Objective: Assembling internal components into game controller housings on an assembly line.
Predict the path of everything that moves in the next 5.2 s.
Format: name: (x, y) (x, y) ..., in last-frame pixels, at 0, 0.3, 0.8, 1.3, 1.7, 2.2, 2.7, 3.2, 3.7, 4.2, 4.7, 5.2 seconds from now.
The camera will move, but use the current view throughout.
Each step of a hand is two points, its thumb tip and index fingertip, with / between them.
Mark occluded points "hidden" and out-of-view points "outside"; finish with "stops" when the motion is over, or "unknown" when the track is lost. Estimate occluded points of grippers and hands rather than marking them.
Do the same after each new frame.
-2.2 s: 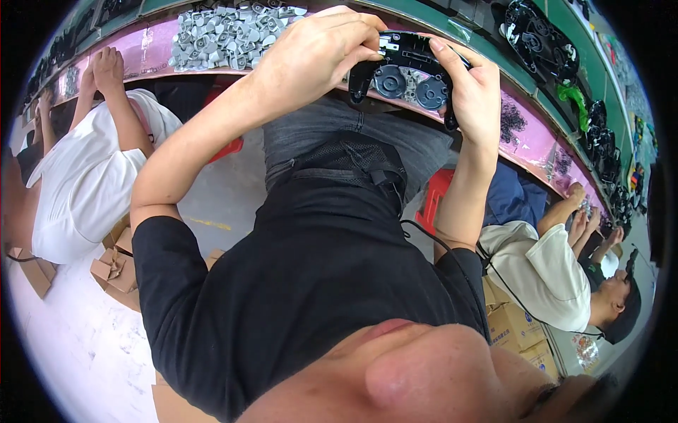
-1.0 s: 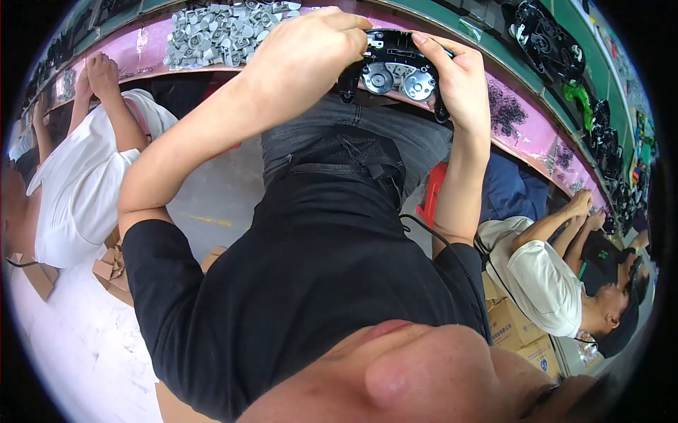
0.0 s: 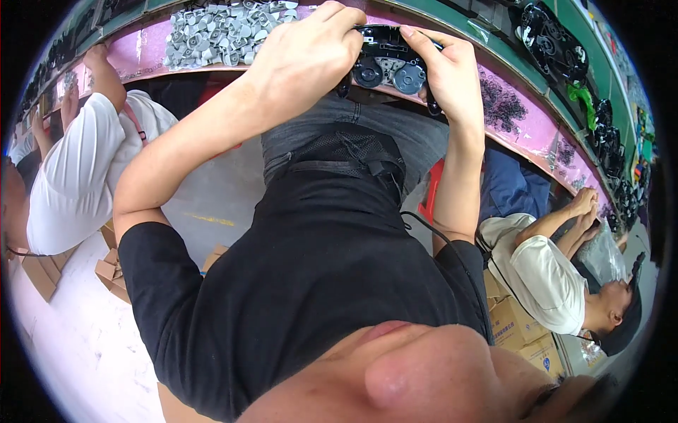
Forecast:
black controller housing: (387, 52) (387, 52) (399, 43) outside stops
small grey plastic insert: hidden hidden hidden hidden hidden hidden hidden (408, 59) (399, 56) (335, 68) (328, 68) (337, 44)
small black spring: hidden hidden hidden hidden hidden hidden hidden (424, 45) (407, 51) hidden hidden hidden
left hand: (357, 50)/(353, 38) (360, 49)/(358, 34) (338, 23)/(344, 10) outside (325, 3)/outside (352, 39)/(350, 35) (352, 39)/(352, 32) (402, 65)/(403, 51) (393, 62)/(401, 43) (334, 78)/(338, 61) (326, 78)/(329, 59) (333, 55)/(338, 33)
right hand: (403, 29)/(393, 36) (404, 30)/(393, 37) (429, 25)/(416, 33) (518, 43)/(499, 25) (445, 57)/(442, 53) (452, 60)/(453, 56) (459, 73)/(464, 67) (435, 46)/(427, 30) (413, 46)/(403, 36) (345, 21)/(343, 8) (330, 20)/(324, 6) (356, 18)/(348, 7)

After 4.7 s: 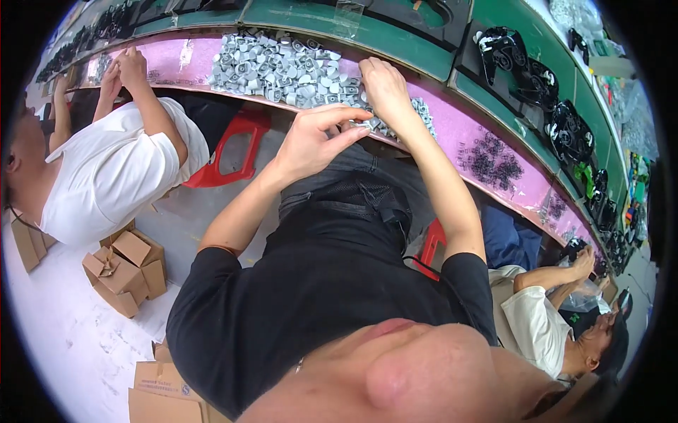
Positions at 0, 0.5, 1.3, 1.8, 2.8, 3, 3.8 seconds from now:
black controller housing: hidden hidden hidden hidden (570, 41) (574, 54) (481, 70)
grey trigger button: hidden (395, 81) (408, 88) (421, 87) (388, 61) (395, 51) (460, 45)
small grey plastic insert: (367, 124) (381, 104) (404, 102) hidden hidden hidden hidden
left hand: (364, 132)/(369, 116) (377, 114)/(384, 95) (393, 107)/(398, 96) (415, 96)/(427, 69) (381, 73)/(389, 48) (389, 65)/(398, 41) (455, 60)/(461, 37)
right hand: (367, 77)/(364, 64) (396, 82)/(389, 71) (425, 92)/(409, 76) (436, 91)/(425, 72) (579, 39)/(580, 38) (575, 47)/(581, 51) (486, 58)/(478, 49)

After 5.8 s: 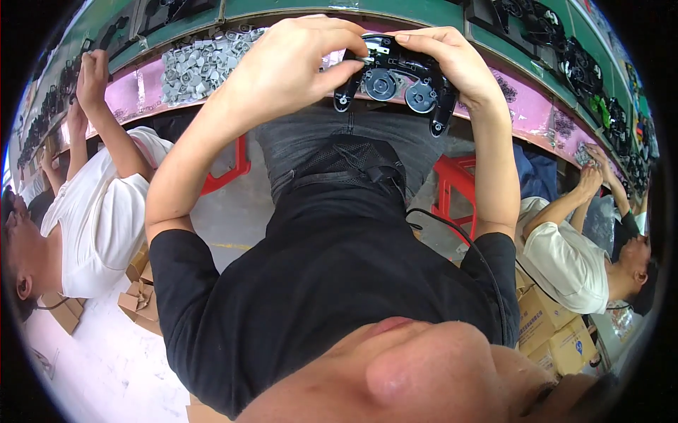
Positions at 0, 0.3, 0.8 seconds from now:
black controller housing: (400, 68) (391, 74) (387, 77)
grey trigger button: (373, 49) (369, 53) (361, 58)
left hand: (350, 57)/(353, 45) (348, 64)/(351, 54) (347, 70)/(341, 61)
right hand: (400, 38)/(382, 37) (388, 44)/(375, 45) (382, 48)/(371, 48)

